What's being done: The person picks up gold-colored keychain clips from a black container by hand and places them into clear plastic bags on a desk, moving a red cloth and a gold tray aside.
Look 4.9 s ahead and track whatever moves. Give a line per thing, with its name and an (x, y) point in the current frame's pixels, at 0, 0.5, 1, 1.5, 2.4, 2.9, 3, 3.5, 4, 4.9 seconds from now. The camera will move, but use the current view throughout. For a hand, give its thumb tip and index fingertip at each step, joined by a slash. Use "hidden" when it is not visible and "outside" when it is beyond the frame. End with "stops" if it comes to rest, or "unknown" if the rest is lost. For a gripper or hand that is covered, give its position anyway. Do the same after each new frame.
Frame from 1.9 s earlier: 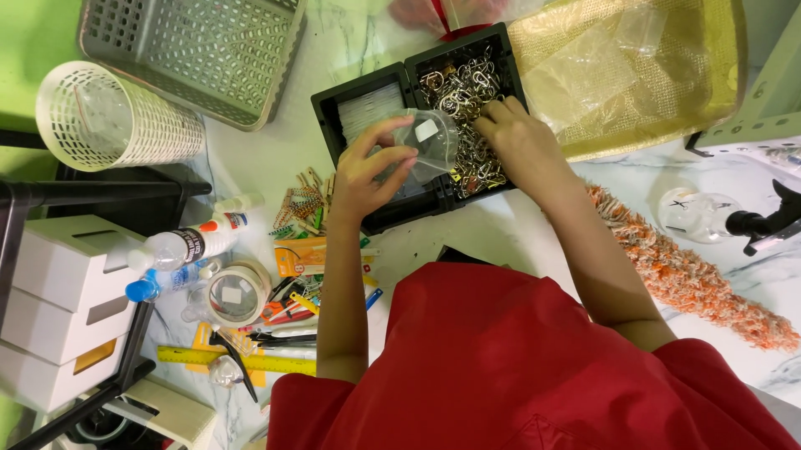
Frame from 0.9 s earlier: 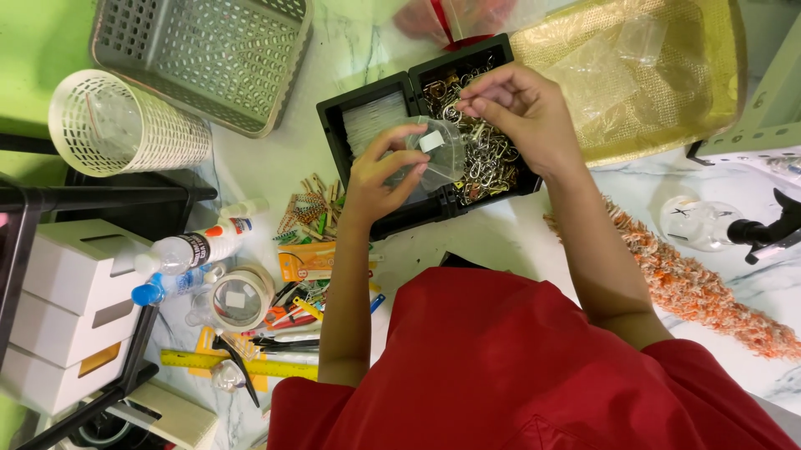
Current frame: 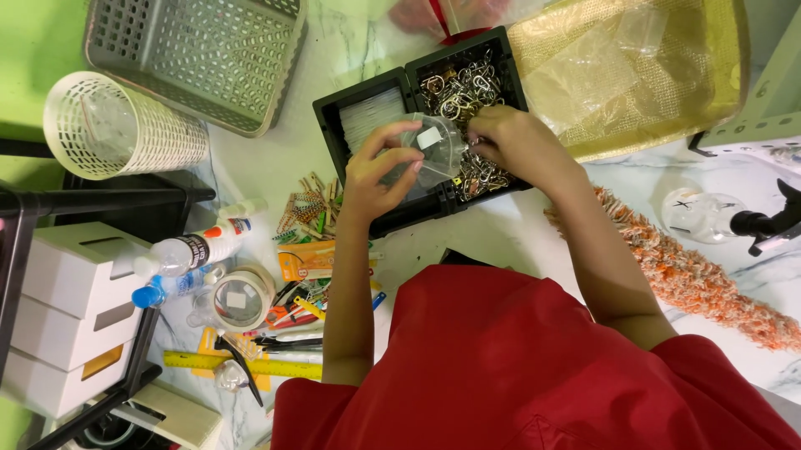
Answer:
metal keychain clip: (471, 143) (485, 116) (424, 136) hidden hidden hidden hidden hidden hidden hidden
metal keychain clip: hidden hidden hidden hidden hidden (474, 122) (476, 120) (475, 110) (424, 145) hidden
right hand: (475, 153)/(476, 139) (489, 114)/(489, 105) (446, 122)/(439, 123) (456, 117)/(448, 110) (478, 151)/(468, 136) (486, 114)/(484, 108) (484, 113)/(483, 106) (488, 119)/(490, 101) (446, 141)/(439, 126) (474, 138)/(452, 123)

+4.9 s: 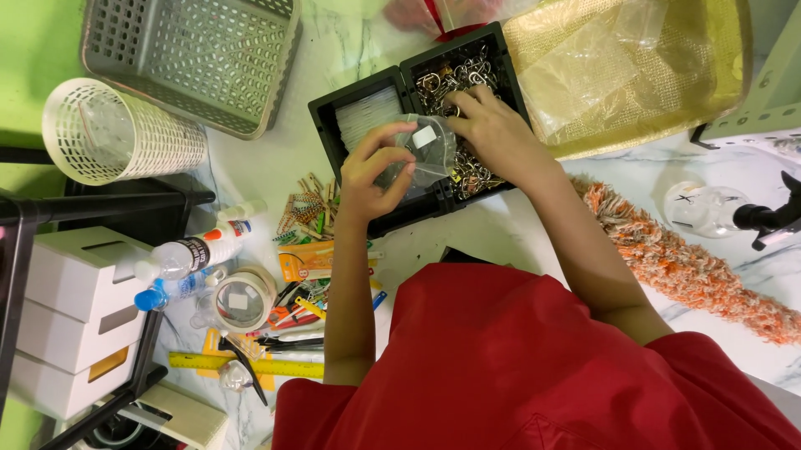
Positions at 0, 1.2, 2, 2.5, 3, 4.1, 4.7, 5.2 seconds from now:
metal keychain clip: hidden hidden hidden (485, 126) (424, 138) hidden hidden hidden
metal keychain clip: hidden hidden hidden hidden hidden hidden (468, 122) (435, 142)
right hand: (470, 136)/(449, 122) (470, 158)/(471, 131) (483, 150)/(479, 136) (485, 117)/(479, 108) (439, 131)/(425, 126) (479, 174)/(479, 163) (482, 121)/(478, 115) (451, 129)/(442, 128)

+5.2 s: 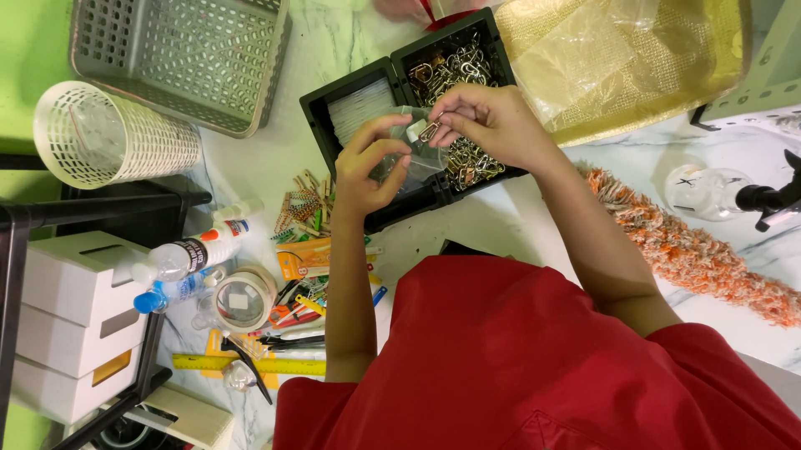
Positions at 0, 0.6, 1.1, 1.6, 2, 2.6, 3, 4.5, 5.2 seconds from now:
plain clear zip bag: (572, 58) (572, 58) (572, 58) (633, 46) (686, 68) (679, 25) outside outside outside
left hand: (407, 157)/(402, 151) (406, 158)/(401, 152) (404, 163)/(408, 151) (519, 188)/(524, 184) (562, 158)/(559, 136) (508, 107)/(504, 101) (475, 82)/(468, 78) (460, 60)/outside (419, 10)/outside
right hand: (444, 118)/(434, 117) (442, 133)/(432, 127) (533, 59)/(525, 60) (556, 118)/(568, 98) (590, 124)/(593, 122) (520, 113)/(527, 110) (487, 77)/(497, 72) (478, 10)/outside (470, 95)/(472, 83)

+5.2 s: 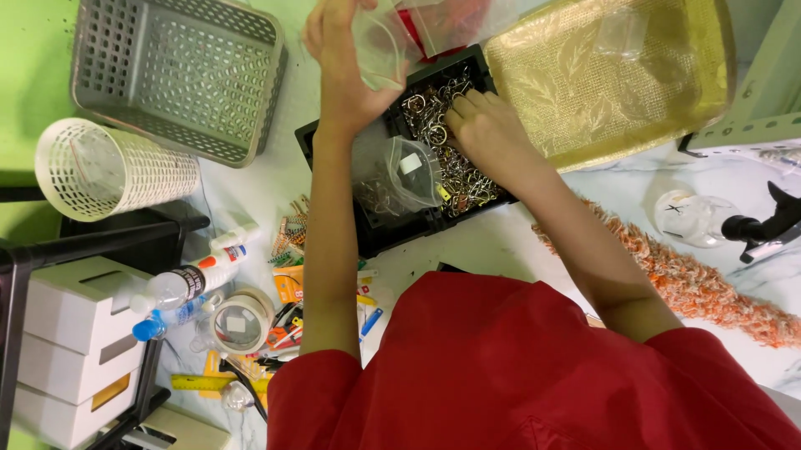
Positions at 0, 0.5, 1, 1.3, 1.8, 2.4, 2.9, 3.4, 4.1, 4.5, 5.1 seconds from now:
plain clear zip bag: (379, 48) (393, 56) (394, 56) (395, 61) (397, 63) (399, 66) (398, 69) stops
metal keychain clip with ring: hidden hidden hidden (448, 119) (420, 62) hidden hidden hidden hidden hidden hidden
left hand: (404, 60)/outside (407, 69)/(383, 5) (405, 70)/(383, 6) (411, 75)/(384, 8) (415, 89)/(386, 2) (415, 90)/(388, 3) (414, 90)/(387, 3) (412, 88)/(388, 6) (408, 89)/(387, 10) (412, 86)/(391, 15) (414, 89)/(395, 16)
right hand: (456, 133)/(457, 122) (455, 139)/(452, 132) (455, 161)/(450, 149) (453, 118)/(457, 114) (433, 56)/(433, 53) (448, 84)/(449, 73) (441, 122)/(439, 107) (448, 147)/(466, 124) (457, 144)/(454, 136) (434, 163)/(427, 155) (450, 142)/(452, 134)

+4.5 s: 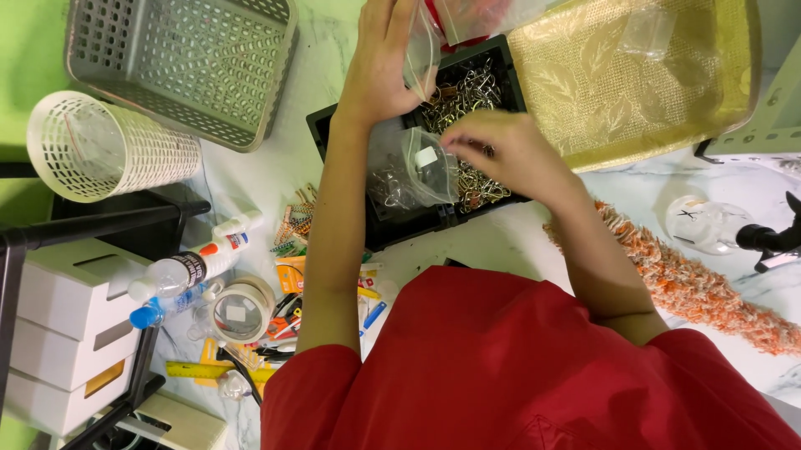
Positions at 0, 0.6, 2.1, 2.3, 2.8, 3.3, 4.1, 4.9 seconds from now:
metal keychain clip: hidden hidden (468, 124) (478, 123) (451, 148) hidden hidden hidden
right hand: (452, 150)/(445, 141) (467, 129)/(468, 121) (468, 133)/(471, 116) (474, 131)/(484, 122) (453, 159)/(448, 141) (481, 106)/(475, 94) (480, 118)/(484, 112) (474, 102)/(460, 91)

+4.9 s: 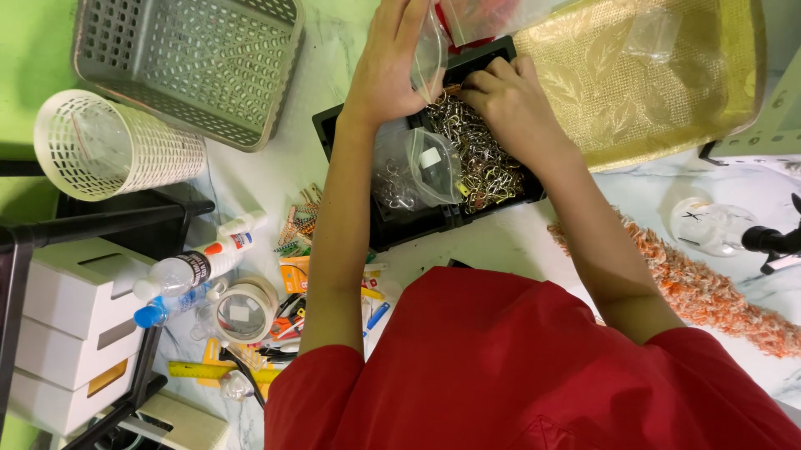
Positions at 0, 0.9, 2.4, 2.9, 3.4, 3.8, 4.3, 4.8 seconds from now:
right hand: (475, 101)/(461, 90) (477, 122)/(477, 118) (485, 105)/(480, 93) (487, 114)/(486, 112) (473, 114)/(472, 110) (485, 101)/(484, 103) (477, 121)/(471, 116) (499, 76)/(496, 75)

